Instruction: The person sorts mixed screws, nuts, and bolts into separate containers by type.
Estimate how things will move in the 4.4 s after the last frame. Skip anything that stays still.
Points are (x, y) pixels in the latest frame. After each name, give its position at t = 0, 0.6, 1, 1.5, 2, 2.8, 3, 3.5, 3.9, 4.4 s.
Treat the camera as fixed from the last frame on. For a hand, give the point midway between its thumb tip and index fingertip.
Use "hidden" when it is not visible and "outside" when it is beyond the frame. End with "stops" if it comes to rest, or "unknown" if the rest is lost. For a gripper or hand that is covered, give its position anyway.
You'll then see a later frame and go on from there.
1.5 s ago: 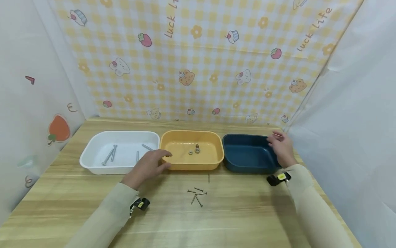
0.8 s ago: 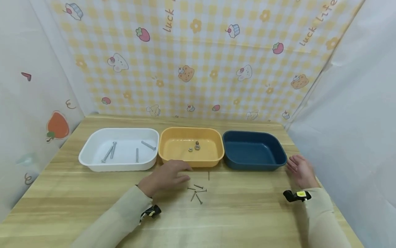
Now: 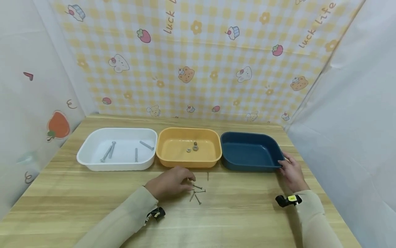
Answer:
dark blue plastic tray: (252, 151) (245, 151) stops
yellow plastic tray: (189, 147) (182, 147) stops
white plastic tray: (118, 149) (110, 147) stops
small dark screw: hidden hidden hidden (193, 190) (192, 189) (207, 168) (210, 165) (216, 160) (222, 153) (228, 149)
left hand: (191, 187) (194, 189) (192, 190) (188, 193) (187, 190) (204, 173) (208, 166) (213, 160) (220, 152) (227, 147)
right hand: (280, 155) (273, 156) (272, 156) (271, 156) (270, 157) (272, 157) stops

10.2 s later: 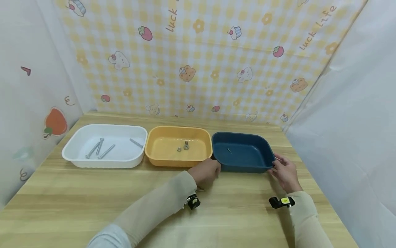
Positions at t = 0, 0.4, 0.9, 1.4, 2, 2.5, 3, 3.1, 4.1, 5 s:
small dark screw: hidden (221, 173) (226, 163) (227, 156) (228, 151) (228, 151) (231, 156) (227, 160) stops
left hand: (215, 176) (220, 178) (224, 164) (224, 157) (225, 144) (227, 140) (230, 140) (231, 141) (230, 150) (209, 184)

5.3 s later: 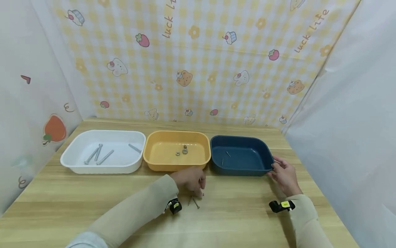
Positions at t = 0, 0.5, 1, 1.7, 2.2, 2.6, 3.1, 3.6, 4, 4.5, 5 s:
small dark screw: hidden (199, 188) (202, 186) (213, 177) (221, 164) (221, 157) (223, 152) (223, 153) (223, 154) hidden hidden
left hand: (200, 193) (193, 189) (194, 186) (212, 179) (221, 165) (223, 159) (223, 149) (222, 142) (221, 143) (221, 144) (232, 147)

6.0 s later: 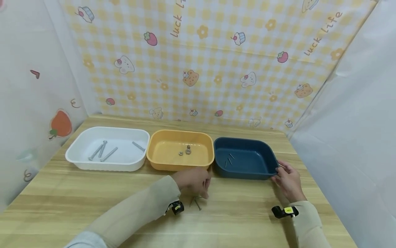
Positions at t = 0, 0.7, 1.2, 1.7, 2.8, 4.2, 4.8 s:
small dark screw: (191, 202) (195, 200) (197, 198) (204, 194) (218, 178) (232, 158) (231, 160)
left hand: (204, 196) (192, 203) (193, 201) (200, 195) (216, 181) (232, 152) (232, 150)

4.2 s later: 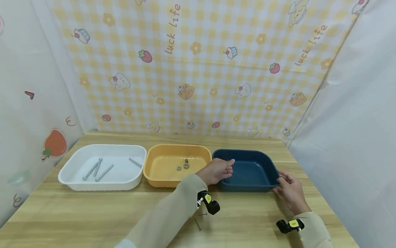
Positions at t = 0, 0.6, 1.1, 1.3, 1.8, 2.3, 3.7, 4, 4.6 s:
small dark screw: (198, 225) (198, 225) (198, 225) (198, 225) (198, 225) (198, 225) (198, 222) (201, 221) (210, 200)
left hand: (230, 163) (230, 161) (230, 161) (234, 164) (234, 186) (211, 223) (193, 223) (195, 223) (211, 202)

